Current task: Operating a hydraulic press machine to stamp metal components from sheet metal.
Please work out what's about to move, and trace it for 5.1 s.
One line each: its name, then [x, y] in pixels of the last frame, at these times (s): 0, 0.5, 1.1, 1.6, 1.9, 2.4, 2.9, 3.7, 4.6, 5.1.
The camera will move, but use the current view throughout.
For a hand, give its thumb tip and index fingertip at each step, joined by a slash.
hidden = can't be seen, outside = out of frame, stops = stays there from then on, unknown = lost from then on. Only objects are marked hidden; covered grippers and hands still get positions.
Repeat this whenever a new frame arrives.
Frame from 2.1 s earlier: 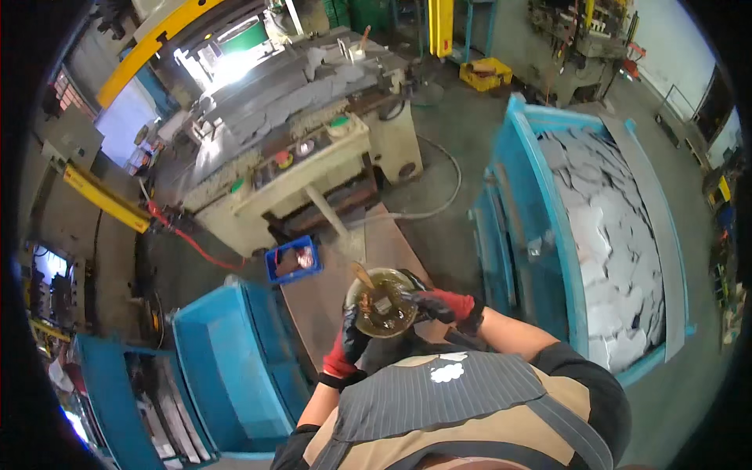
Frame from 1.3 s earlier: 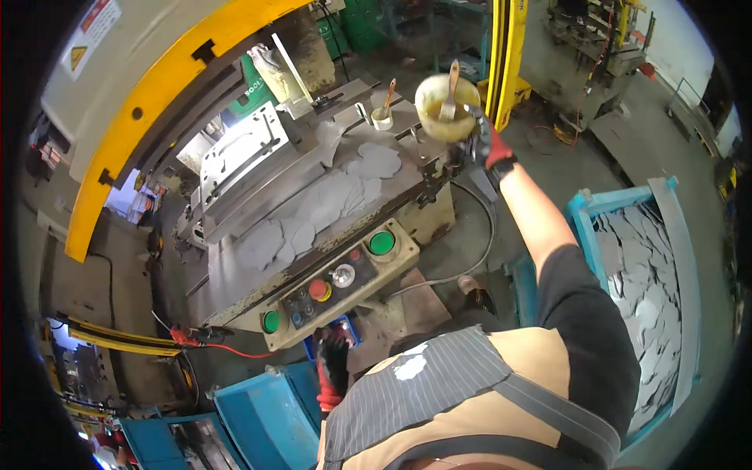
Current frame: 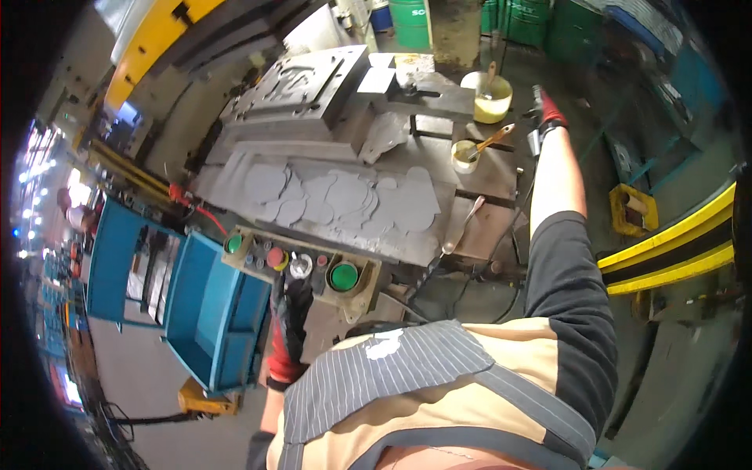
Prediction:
dirty gray rag: hidden hidden [207, 134] [207, 134] [207, 134] [236, 107] [229, 104] [188, 152] [181, 169] [171, 177]
left hand: [285, 298]/[282, 274] [231, 272]/[266, 248] [172, 308]/[189, 292] [187, 264]/[201, 253] [164, 269]/[176, 257] [183, 276]/[185, 267] [166, 214]/[175, 206] [203, 165]/[208, 159] [177, 165]/[184, 155] [180, 175]/[185, 166]
right hand: [531, 88]/[527, 100] [555, 31]/[538, 31] [377, 234]/[365, 207] [269, 225]/[271, 213] [199, 172]/[201, 172] [223, 123]/[230, 105] [223, 103]/[227, 97] [190, 176]/[190, 162] [185, 159]/[188, 153] [184, 187]/[179, 174]

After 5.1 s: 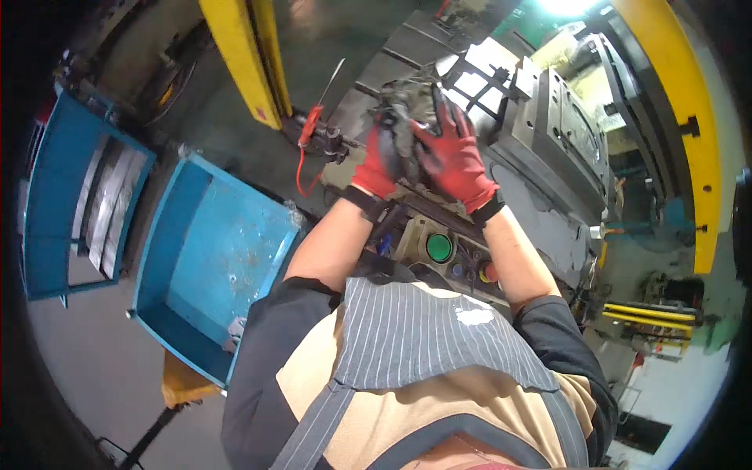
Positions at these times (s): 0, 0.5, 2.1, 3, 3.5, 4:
dirty gray rag: [408, 123] [416, 116] [413, 121] [468, 2] [468, 69] [468, 69]
left hand: [392, 114]/[417, 107] [397, 124]/[421, 118] [396, 130]/[401, 116] outside [501, 90]/[506, 78] [552, 321]/[585, 307]
right hand: [423, 154]/[418, 122] [427, 124]/[440, 103] [428, 145]/[442, 115] [525, 310]/[531, 304] [591, 350]/[585, 310] [564, 315]/[580, 299]

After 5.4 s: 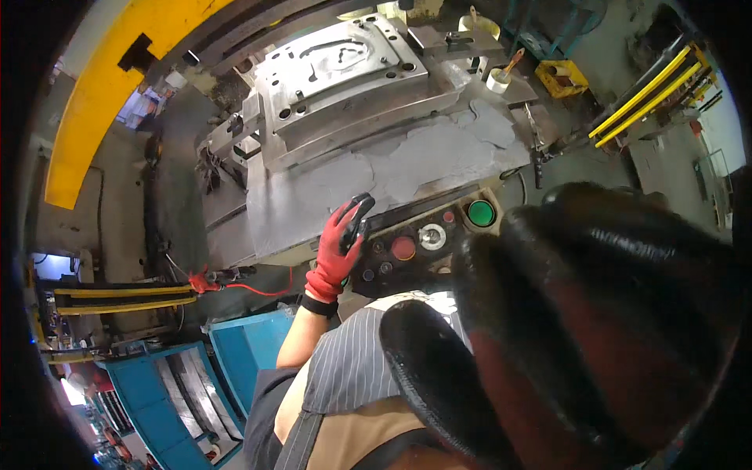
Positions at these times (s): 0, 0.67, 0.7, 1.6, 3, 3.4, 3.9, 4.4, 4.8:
flat gray sheet metal blank: hidden hidden hidden hidden [331, 104] [347, 65] [391, 164] [386, 180] [445, 122]
long metal gripping pliers: [536, 141] [536, 141] [536, 141] [536, 141] [548, 134] [534, 133] [375, 119] [330, 174] [346, 201]
left hand: [359, 238]/[356, 205] [323, 259]/[315, 236] [322, 261]/[314, 238] [366, 262]/[358, 236] [316, 124]/[321, 114] [324, 81]/[329, 75] [392, 199]/[399, 178] [368, 216]/[362, 199] [382, 237]/[363, 210]
right hand: [410, 339]/[358, 331] [471, 158]/[478, 145] [474, 155]/[481, 142] [486, 142]/[500, 115] [543, 150]/[535, 148] [539, 186]/[523, 182] [435, 212]/[436, 182] [445, 205]/[430, 191] [470, 147]/[461, 140]

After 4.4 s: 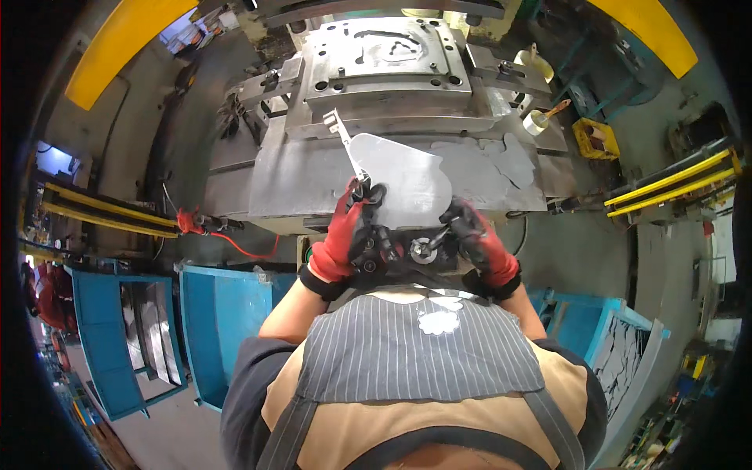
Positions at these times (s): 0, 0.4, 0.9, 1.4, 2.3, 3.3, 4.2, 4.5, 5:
flat gray sheet metal blank: [402, 181] [478, 145] [380, 43] [388, 43] [390, 45] [388, 45] stops
long metal gripping pliers: [350, 156] [355, 188] [314, 238] [261, 231] [226, 251] [244, 219] [234, 237] [233, 245] [230, 250]
left hand: [372, 210]/[372, 191] [379, 234]/[369, 201] [314, 284]/[331, 271] [281, 274]/[290, 269] [267, 278]/[273, 271] [291, 263]/[292, 253] [282, 270]/[288, 265] [279, 273]/[284, 265] [280, 281]/[287, 272]
right hand: [451, 225]/[441, 206] [494, 177]/[488, 168] [400, 33]/[406, 44] [403, 45]/[407, 43] [424, 46]/[430, 40] [414, 60]/[410, 38] [402, 58]/[394, 45] [402, 41]/[396, 29] [399, 22]/[388, 9]

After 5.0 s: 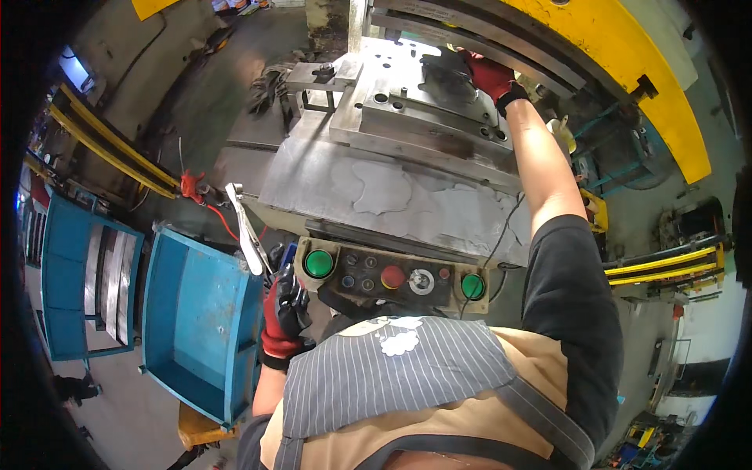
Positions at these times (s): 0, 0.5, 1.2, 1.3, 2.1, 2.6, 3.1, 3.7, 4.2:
long metal gripping pliers: [248, 235] [259, 225] [276, 204] [312, 185] [453, 278] [344, 199] [225, 228] [245, 243] [259, 253]
left hand: [286, 280]/[294, 272] [292, 269]/[299, 270] [307, 261]/[316, 251] [341, 249]/[347, 230] [408, 288]/[428, 273] [330, 253]/[332, 235] [259, 267]/[251, 246] [280, 280]/[285, 262] [272, 265]/[282, 263]
right hand: [467, 62]/[461, 47] [449, 92]/[436, 81] [411, 267]/[411, 245] [407, 280]/[405, 256] [457, 299]/[484, 285] [427, 264]/[436, 243] [501, 280]/[511, 272] [502, 297]/[497, 294] [504, 293]/[496, 290]

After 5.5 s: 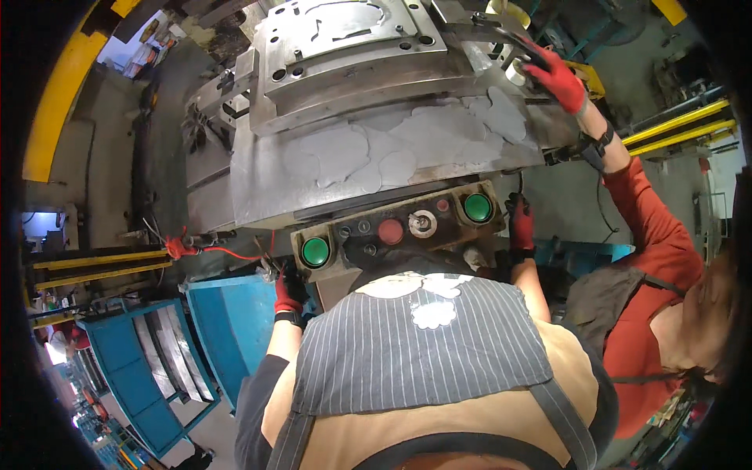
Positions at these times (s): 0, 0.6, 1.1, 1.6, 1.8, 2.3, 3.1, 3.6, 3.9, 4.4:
flat gray sheet metal blank: [348, 20] [348, 20] [348, 20] [348, 20] [348, 20] [348, 20] [348, 20] [348, 20] [348, 20] [337, 9]
long metal gripping pliers: [269, 262] [282, 254] hidden hidden hidden hidden hidden [268, 136] [322, 42] [292, 40]
left hand: [288, 263]/[292, 258] [302, 269]/[302, 260] [309, 256]/[308, 264] [315, 258]/[310, 266] [315, 255]/[311, 263] [316, 262]/[311, 267] [303, 268]/[304, 266] [285, 180]/[268, 156] [321, 75]/[307, 56] [293, 92]/[279, 70]
right hand: [520, 197]/[513, 194] [492, 215]/[498, 201] [480, 210]/[483, 199] [476, 211]/[478, 201] [478, 211]/[481, 202] [475, 207]/[475, 200] [486, 211]/[486, 206] [503, 196]/[506, 189] [503, 207]/[509, 199] [511, 207]/[512, 200]

